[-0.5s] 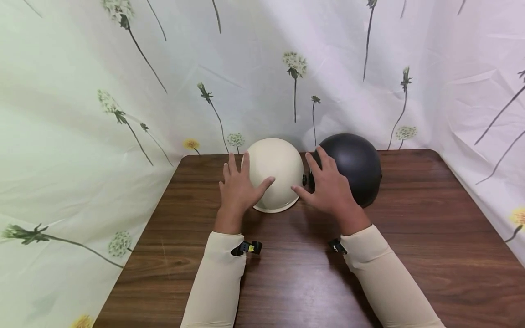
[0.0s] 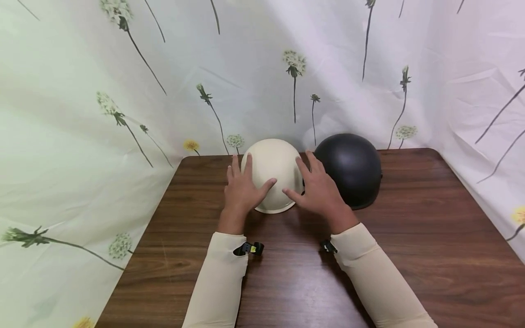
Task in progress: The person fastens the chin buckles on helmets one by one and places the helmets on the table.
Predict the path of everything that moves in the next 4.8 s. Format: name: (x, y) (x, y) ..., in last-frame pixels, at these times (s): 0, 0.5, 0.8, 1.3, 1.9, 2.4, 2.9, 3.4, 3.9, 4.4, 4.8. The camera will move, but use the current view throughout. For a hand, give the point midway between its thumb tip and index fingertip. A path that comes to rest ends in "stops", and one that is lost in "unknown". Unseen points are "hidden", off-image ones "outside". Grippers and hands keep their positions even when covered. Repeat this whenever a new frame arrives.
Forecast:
left hand: (252, 165) (256, 167) (257, 169) (258, 169) (259, 170) (259, 171) (260, 171) (255, 173) (250, 178) (243, 184) (231, 174)
right hand: (281, 174) (274, 178) (272, 180) (273, 181) (275, 182) (275, 182) (272, 182) (268, 180) (263, 183) (258, 194) (253, 202)

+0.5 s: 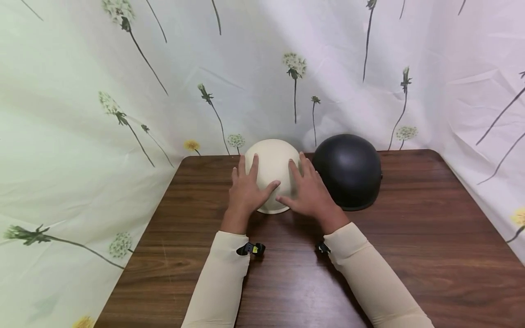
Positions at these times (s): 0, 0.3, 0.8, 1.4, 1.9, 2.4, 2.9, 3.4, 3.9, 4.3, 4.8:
left hand: (257, 167) (257, 169) (258, 169) (259, 170) (259, 171) (260, 171) (255, 173) (250, 178) (243, 183) (231, 174) (226, 162)
right hand: (274, 178) (272, 180) (273, 181) (275, 182) (275, 182) (272, 182) (268, 181) (263, 183) (258, 194) (253, 202) (244, 212)

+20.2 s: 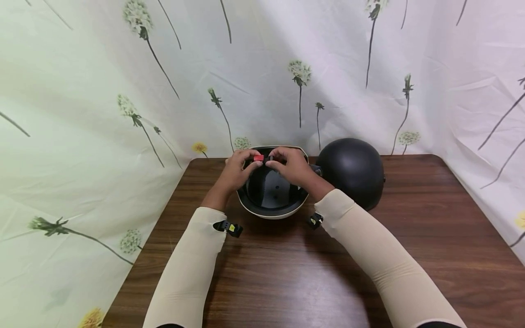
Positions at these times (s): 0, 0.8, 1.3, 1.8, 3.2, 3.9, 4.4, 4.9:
cream helmet: (274, 182) (274, 182) (274, 182) (274, 182) (277, 179) (282, 177) (286, 179) (287, 178)
left hand: (250, 160) (252, 162) (248, 159) (242, 160) (240, 166) (249, 175) (258, 181) (260, 180)
right hand: (257, 161) (257, 164) (264, 155) (279, 158) (290, 162) (293, 156) stops

